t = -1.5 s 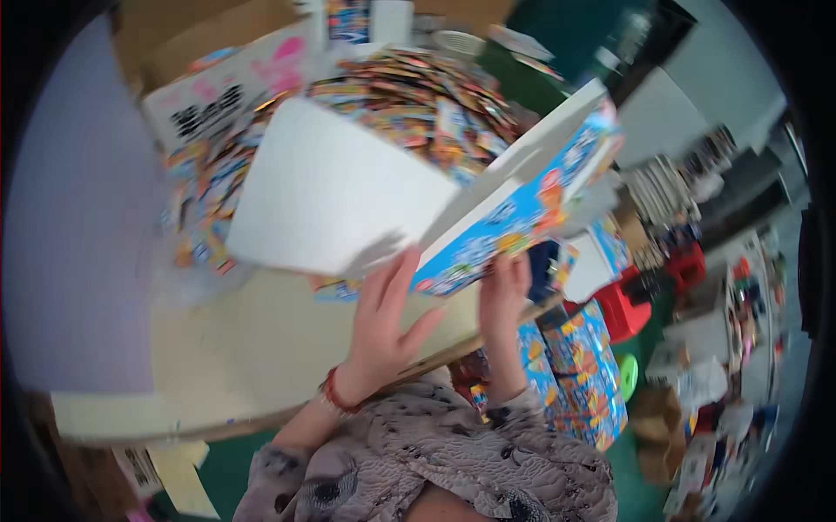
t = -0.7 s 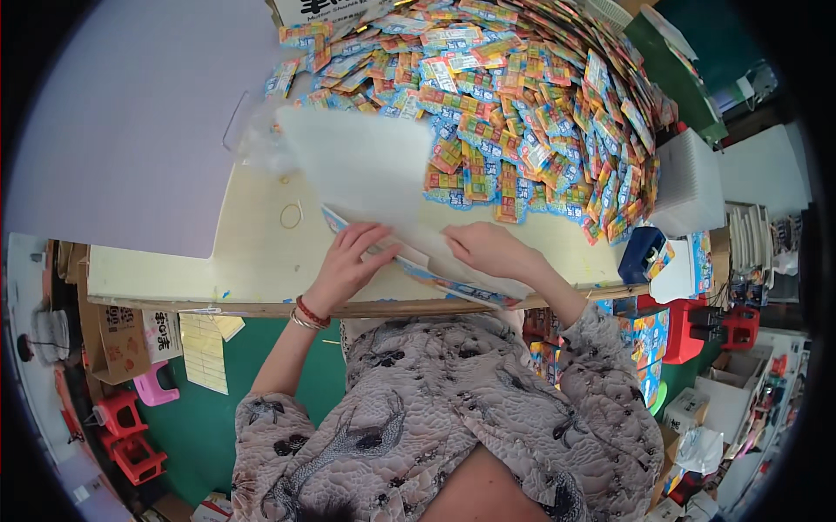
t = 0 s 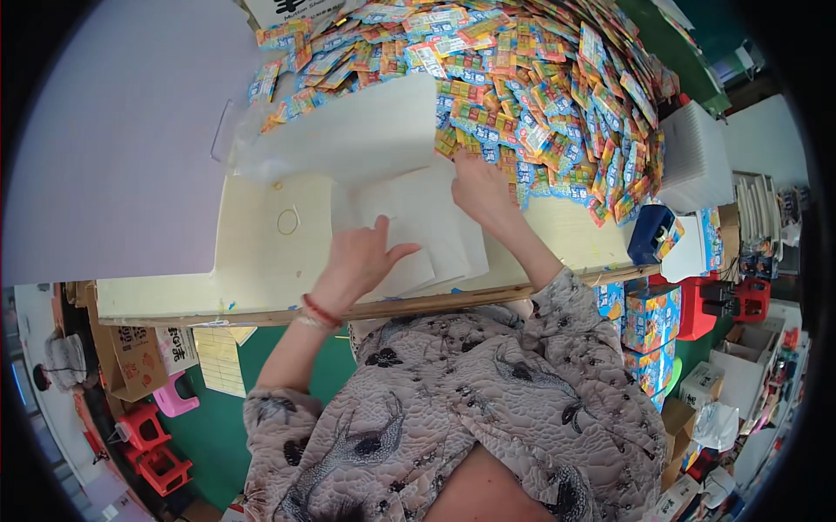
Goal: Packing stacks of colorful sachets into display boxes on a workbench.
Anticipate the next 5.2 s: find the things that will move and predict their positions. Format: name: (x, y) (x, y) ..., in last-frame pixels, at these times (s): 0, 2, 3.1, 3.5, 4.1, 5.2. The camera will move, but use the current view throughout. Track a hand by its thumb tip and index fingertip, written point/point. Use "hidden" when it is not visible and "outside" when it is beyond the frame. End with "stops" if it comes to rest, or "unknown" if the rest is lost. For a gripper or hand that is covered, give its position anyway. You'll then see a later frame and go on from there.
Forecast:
blue and white cardboard display box: (408, 219) (338, 226) (357, 206) stops
clear ribbed plastic tray: (705, 154) (705, 154) (705, 154) (705, 147) (706, 147) (621, 127)
left hand: (406, 260)/(380, 241) (335, 252)/(336, 210) (663, 224)/(690, 192) (682, 199)/(709, 183) (676, 192)/(704, 189) (686, 200)/(702, 185)
right hand: (462, 181)/(461, 162) (711, 180)/(714, 182) (709, 186)/(708, 184) (712, 187)/(716, 185) (713, 191)/(716, 186) unknown

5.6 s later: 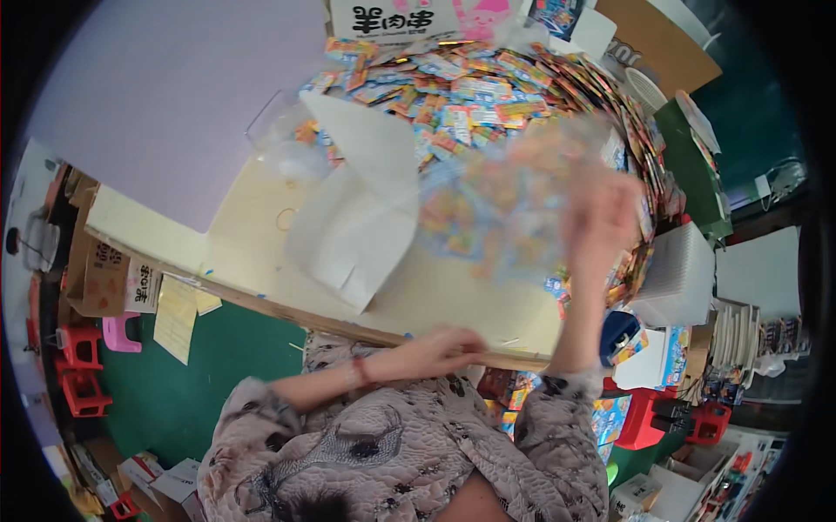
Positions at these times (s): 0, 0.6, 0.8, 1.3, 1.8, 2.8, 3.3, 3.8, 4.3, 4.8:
blue and white cardboard display box: (359, 228) (359, 228) (363, 226) (304, 228) (307, 211) stops
clear ribbed plastic tray: (516, 202) (347, 238) (363, 241) (319, 234) stops
stack of colorful sachets: hidden hidden hidden hidden hidden (445, 224) (455, 266) (448, 266) (458, 293) (439, 300)
left hand: (478, 354)/(485, 342) (311, 258)/(288, 227) (311, 248)/(291, 219) (269, 278)/(254, 252) (373, 261)/(361, 222) (420, 228)/(408, 216) (409, 254)/(417, 257) (418, 303)/(405, 253) (439, 290)/(453, 249) (404, 314)/(425, 287)
right hand: (591, 191)/(593, 184) (362, 192)/(360, 186) (368, 190)/(366, 181) (374, 252)/(364, 234) (490, 208)/(511, 178) (464, 229)/(477, 224) (478, 262)/(486, 259) (463, 270)/(480, 254) (462, 302)/(471, 281) (471, 247)/(503, 227)

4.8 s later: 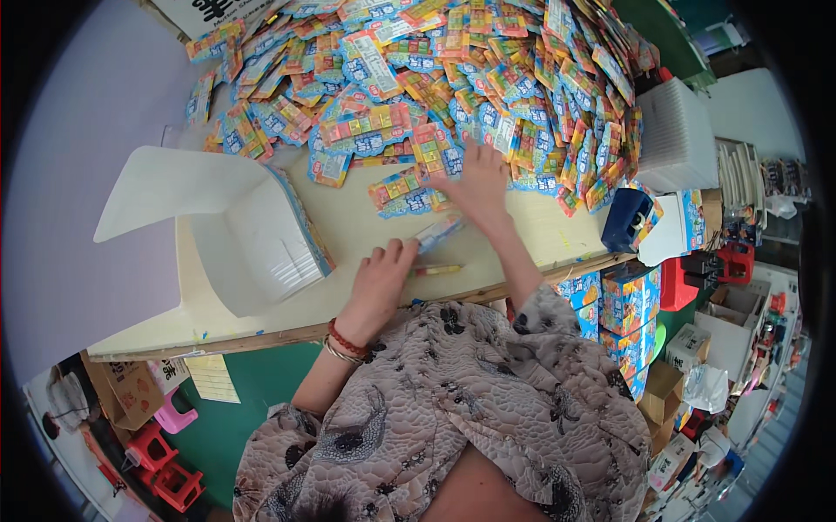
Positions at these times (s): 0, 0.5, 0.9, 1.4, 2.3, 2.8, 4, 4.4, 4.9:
stack of colorful sachets: (431, 251) (435, 242) (437, 262) (411, 256) (413, 256) (424, 253) (427, 262) (426, 259) (419, 262)
colorful sachet: hidden hidden hidden hidden hidden hidden hidden (457, 192) (442, 252)
left hand: (401, 280)/(410, 245) (421, 265)/(389, 214) (428, 279)/(399, 224) (404, 273)/(377, 251) (411, 273)/(381, 238) (415, 272)/(397, 237) (415, 282)/(402, 243) (419, 282)/(392, 230) (417, 285)/(370, 219)
right hand: (441, 176)/(466, 141) (453, 220)/(446, 202) (497, 236)/(472, 216) (379, 141)/(376, 108) (506, 104)/(526, 83) (456, 177)/(455, 150) (482, 143)/(475, 122) (510, 192)/(503, 184) (485, 222)/(477, 210)

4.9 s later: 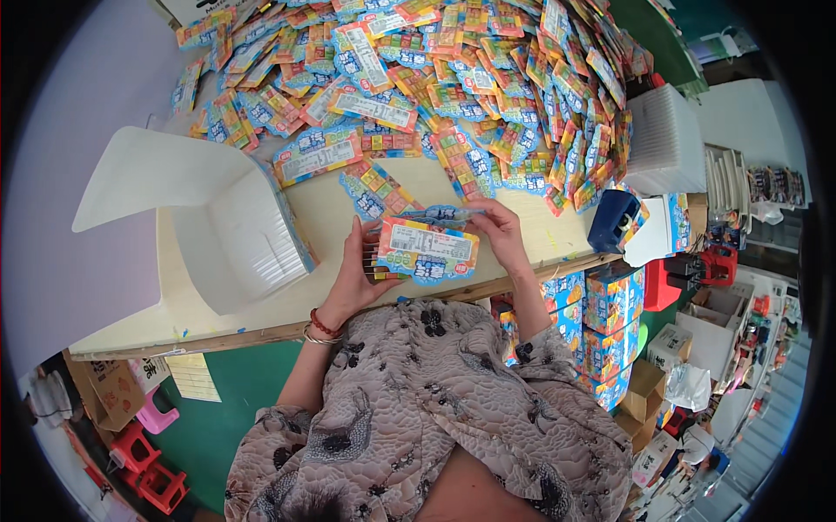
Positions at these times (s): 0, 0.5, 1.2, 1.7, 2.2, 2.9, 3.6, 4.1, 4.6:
stack of colorful sachets: (405, 258) (403, 257) (415, 275) (417, 273) (407, 257) (414, 273) stops
colorful sachet: (376, 191) (376, 191) (376, 191) (376, 191) (376, 191) (376, 191) (376, 191) (377, 196) (432, 189)
colorful sachet: (317, 154) (317, 154) (317, 154) (317, 154) (416, 153) (416, 239) hidden hidden hidden
colorful sachet: (462, 162) (462, 162) (462, 162) (462, 162) (462, 162) (462, 162) (454, 195) hidden hidden
colorful sachet: (428, 249) (457, 247) (428, 245) hidden hidden hidden hidden hidden hidden
left hand: (403, 282)/(357, 213) (399, 279)/(382, 229) (400, 294)/(387, 244) (399, 297)/(396, 243) (395, 283)/(381, 232) (398, 299)/(381, 238) (398, 301)/(389, 243) (395, 304)/(386, 238) (395, 303)/(382, 235)
right hand: (473, 220)/(465, 207) (467, 251)/(456, 226) (438, 214)/(435, 210) (349, 168)/(335, 142) (432, 165)/(424, 154) (460, 234)/(448, 228) (465, 194)/(476, 181) (385, 196)/(383, 184) (449, 187)/(437, 160)

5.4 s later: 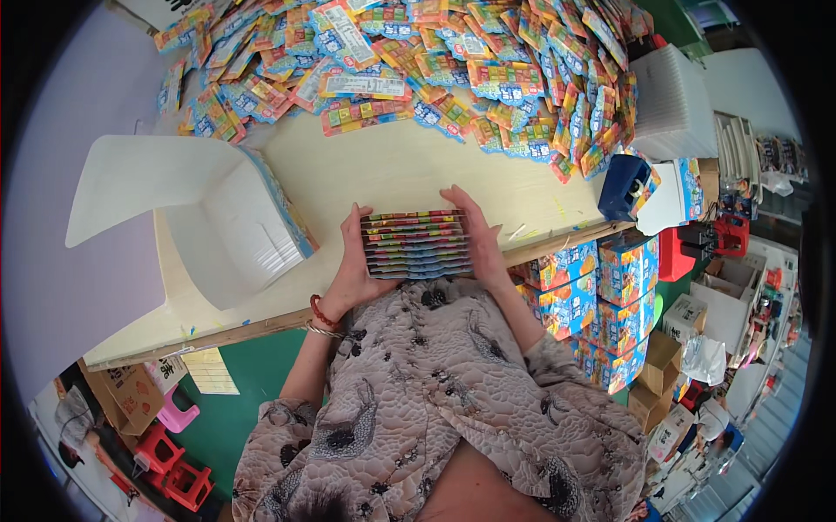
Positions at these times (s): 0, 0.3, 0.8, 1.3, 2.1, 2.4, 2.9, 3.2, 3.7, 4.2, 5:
stack of colorful sachets: (415, 244) (405, 222) (407, 221) (407, 220) (404, 222) (404, 234) (226, 244) (264, 247) (262, 250) (265, 238) (279, 248)
colorful sachet: hidden hidden hidden hidden hidden hidden hidden hidden hidden (275, 266) (240, 237)
left hand: (404, 276)/(353, 205) (397, 258)/(339, 185) (399, 258)/(347, 186) (400, 263)/(349, 185) (402, 255)/(374, 194) (394, 264)/(371, 209) (238, 285)/(174, 215) (277, 288)/(219, 218) (264, 271)/(234, 216) (271, 286)/(230, 207) (269, 266)/(239, 203)
right hand: (499, 225)/(457, 185) (487, 203)/(449, 160) (470, 192)/(441, 158) (447, 196)/(434, 169) (440, 264)/(417, 184) (443, 253)/(417, 188) (277, 252)/(208, 189) (310, 244)/(244, 191) (303, 250)/(245, 238) (311, 250)/(302, 252) (277, 203)/(260, 202)

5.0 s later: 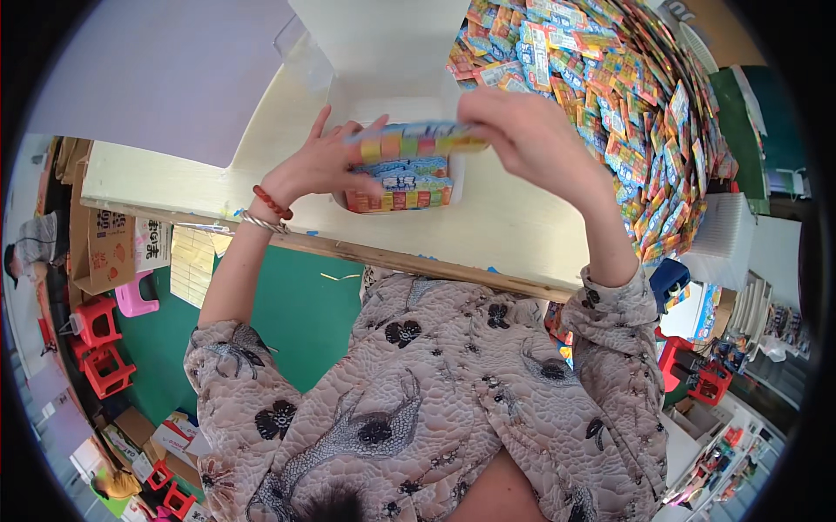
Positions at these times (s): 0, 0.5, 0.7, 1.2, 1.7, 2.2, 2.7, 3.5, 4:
stack of colorful sachets: (400, 180) (408, 178) (408, 180) (409, 188) (406, 185) (407, 183) (414, 181) (413, 184) (412, 199)
colorful sachet: (418, 138) (389, 98) (390, 123) hidden hidden hidden hidden hidden hidden
colorful sachet: hidden hidden hidden hidden hidden (387, 213) (398, 211) (408, 189) (432, 136)
left hand: (377, 191)/(390, 118) (387, 198)/(397, 130) (383, 200)/(392, 131) (384, 206)/(400, 143) (373, 202)/(403, 142) (372, 199)/(404, 139) (381, 187)/(411, 136) (372, 213)/(405, 133) (364, 211)/(406, 152)
right hand: (477, 135)/(467, 124) (448, 98)/(435, 87) (430, 110)/(416, 103) (438, 155)/(437, 152) (428, 226)/(421, 221) (441, 224)/(425, 218) (436, 205)/(433, 202) (463, 188)/(455, 178) (485, 165)/(472, 156)

